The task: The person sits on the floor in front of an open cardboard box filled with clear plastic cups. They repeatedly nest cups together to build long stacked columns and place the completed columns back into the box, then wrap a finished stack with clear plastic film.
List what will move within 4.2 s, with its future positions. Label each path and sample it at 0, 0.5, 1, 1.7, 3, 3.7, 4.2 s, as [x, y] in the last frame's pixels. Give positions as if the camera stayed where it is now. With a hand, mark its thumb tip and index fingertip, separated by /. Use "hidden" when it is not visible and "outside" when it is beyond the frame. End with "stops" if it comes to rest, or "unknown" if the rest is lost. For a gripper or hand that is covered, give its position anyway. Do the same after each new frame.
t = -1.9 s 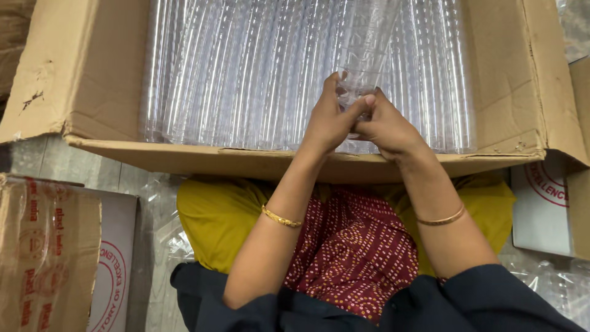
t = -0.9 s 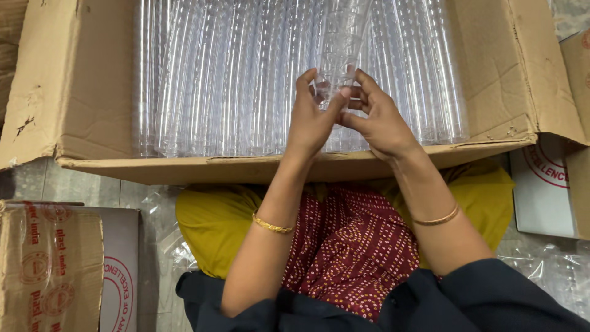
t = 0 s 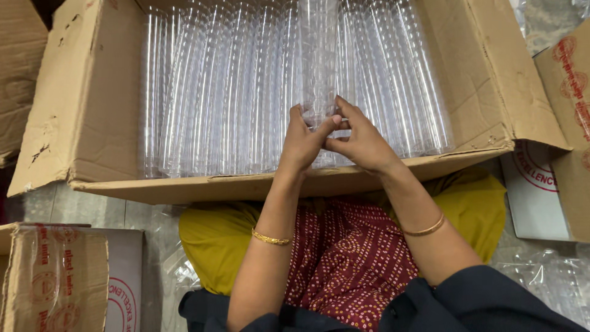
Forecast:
stack of clear plastic cups: [319, 57] [253, 86] [284, 116] [284, 135] [286, 128] [290, 124] [302, 126]
left hand: [335, 118]/[314, 104] [286, 144]/[258, 117] [310, 199]/[280, 172] [314, 201]/[278, 172] [288, 184]/[256, 149] [297, 195]/[256, 169] [301, 199]/[261, 171]
right hand: [321, 141]/[337, 96] [346, 130]/[345, 116] [326, 171]/[322, 164] [328, 173]/[325, 167] [309, 198]/[308, 154] [304, 215]/[298, 174] [318, 170]/[329, 106]

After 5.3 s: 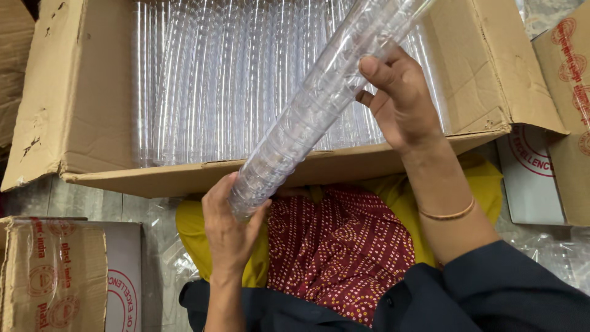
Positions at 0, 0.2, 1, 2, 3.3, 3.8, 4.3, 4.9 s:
stack of clear plastic cups: [318, 103] [308, 108] [145, 80] hidden [140, 98] stops
stack of clear plastic cups: hidden hidden hidden [219, 39] [272, 90] [283, 96] [288, 98] [293, 99]
few nested clear plastic cups: hidden hidden [332, 102] [297, 103] hidden hidden hidden hidden
left hand: [266, 203]/[231, 174] [267, 207]/[231, 178] [162, 114]/[124, 105] outside/[171, 0] [297, 178]/[251, 151] [299, 183]/[252, 148] [297, 187]/[252, 155] [287, 194]/[250, 167]
right hand: [366, 63]/[359, 49] [374, 48]/[363, 28] [321, 123]/[346, 78] [317, 159]/[331, 108] [304, 186]/[299, 144] [303, 198]/[296, 157] [308, 167]/[311, 108] [314, 128]/[314, 87]

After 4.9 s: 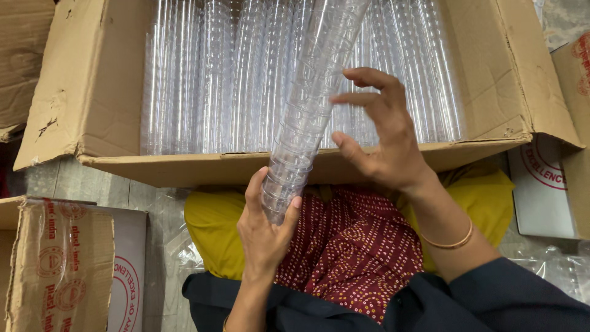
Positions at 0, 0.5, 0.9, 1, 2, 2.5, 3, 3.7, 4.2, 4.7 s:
stack of clear plastic cups: [312, 103] [324, 105] [316, 111] [313, 116] [127, 58] [157, 97] [157, 97] [157, 97] [157, 97] hidden
stack of clear plastic cups: hidden hidden hidden hidden [363, 57] [268, 56] [293, 59] [317, 61] [330, 64] [183, 52]
left hand: [297, 198]/[262, 169] [292, 208]/[248, 180] [282, 212]/[247, 183] [281, 213]/[246, 185] [145, 100]/[113, 96] [272, 99]/[243, 66] [290, 116]/[256, 72] [288, 127]/[262, 81] [293, 131]/[268, 83] [192, 102]/[151, 66]
right hand: [332, 135]/[335, 93] [373, 49]/[363, 32] [363, 40]/[350, 24] [365, 39]/[348, 24] [337, 101]/[355, 77] [328, 119]/[337, 88] [296, 134]/[294, 96] [326, 107]/[348, 56] [377, 77]/[409, 31] [330, 126]/[332, 95]

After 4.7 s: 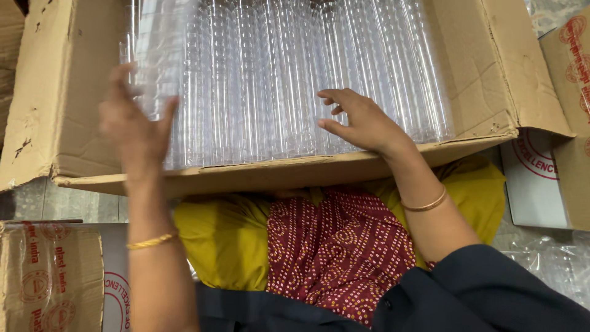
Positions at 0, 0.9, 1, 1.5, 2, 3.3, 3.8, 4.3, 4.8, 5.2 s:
stack of clear plastic cups: [161, 55] [104, 96] stops
stack of clear plastic cups: hidden [293, 64] [294, 65] [282, 48] [281, 52] [301, 52] [330, 53] [347, 64] [330, 78] [308, 94]
left hand: [177, 106]/[130, 72] [313, 96]/[278, 95] [318, 110]/[276, 89] [299, 106]/[269, 80] [297, 105]/[254, 70] [299, 114]/[267, 76] [295, 123]/[272, 77] [286, 124]/[275, 76] [257, 132]/[251, 86] [240, 140]/[234, 94]
right hand: [319, 123]/[320, 91] [328, 126]/[325, 105] [327, 128]/[321, 99] [326, 117]/[321, 86] [300, 141]/[304, 73] [309, 129]/[306, 84] [340, 95]/[361, 51] [408, 66]/[435, 32] [421, 61]/[407, 48] [398, 73]/[384, 58]

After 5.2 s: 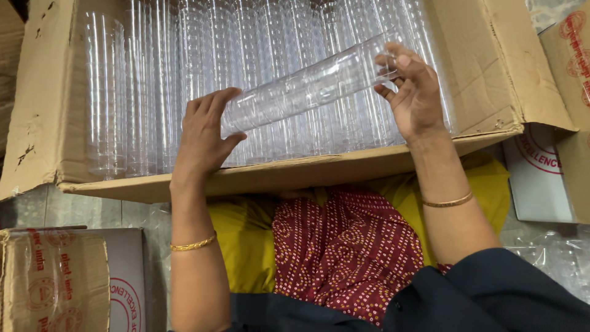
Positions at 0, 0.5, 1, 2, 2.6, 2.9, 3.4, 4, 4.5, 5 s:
stack of clear plastic cups: [315, 85] [193, 58] [165, 89] stops
stack of clear plastic cups: hidden hidden [192, 85] [244, 46] [289, 60] [271, 53] [274, 44] [292, 42] [287, 43] [282, 46]
clear plastic cup: hidden [383, 64] [361, 87] [287, 109] hidden hidden hidden hidden hidden hidden
left hand: [244, 138]/[237, 90] [198, 125]/[156, 98] [210, 126]/[181, 125] [238, 58]/[253, 49] [299, 116]/[290, 84] [298, 109]/[261, 74] [290, 105]/[266, 93] [292, 108]/[256, 87] [291, 108]/[253, 86] [290, 101]/[253, 90]
right hand: [405, 63]/[389, 50] [399, 58]/[422, 38] [362, 78]/[366, 60] [286, 144]/[292, 104] [296, 127]/[295, 71] [297, 131]/[298, 72] [295, 132]/[294, 78] [295, 136]/[294, 74] [293, 137]/[289, 77] [290, 139]/[284, 80]

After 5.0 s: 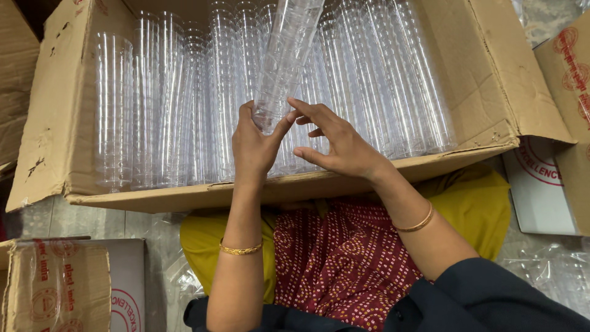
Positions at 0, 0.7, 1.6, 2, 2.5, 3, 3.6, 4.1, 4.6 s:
stack of clear plastic cups: [288, 63] [297, 63] [313, 64] [307, 60] [307, 68] [316, 78] [158, 80] [152, 96] [152, 96]
short stack of clear plastic cups: hidden hidden hidden hidden hidden hidden [379, 48] [312, 78] [305, 80]
left hand: [295, 116]/[258, 104] [296, 121]/[262, 106] [298, 127]/[265, 109] [275, 135]/[241, 109] [254, 144]/[224, 112] [245, 144]/[226, 101] [172, 133]/[129, 124] [177, 129]/[148, 111] [248, 152]/[210, 124]
right hand: [295, 154]/[290, 97] [296, 148]/[291, 107] [324, 91]/[338, 50] [322, 88]/[327, 66] [376, 44]/[385, 29] [373, 45]/[375, 26] [313, 100]/[355, 53] [296, 140]/[317, 98] [295, 144]/[314, 108]

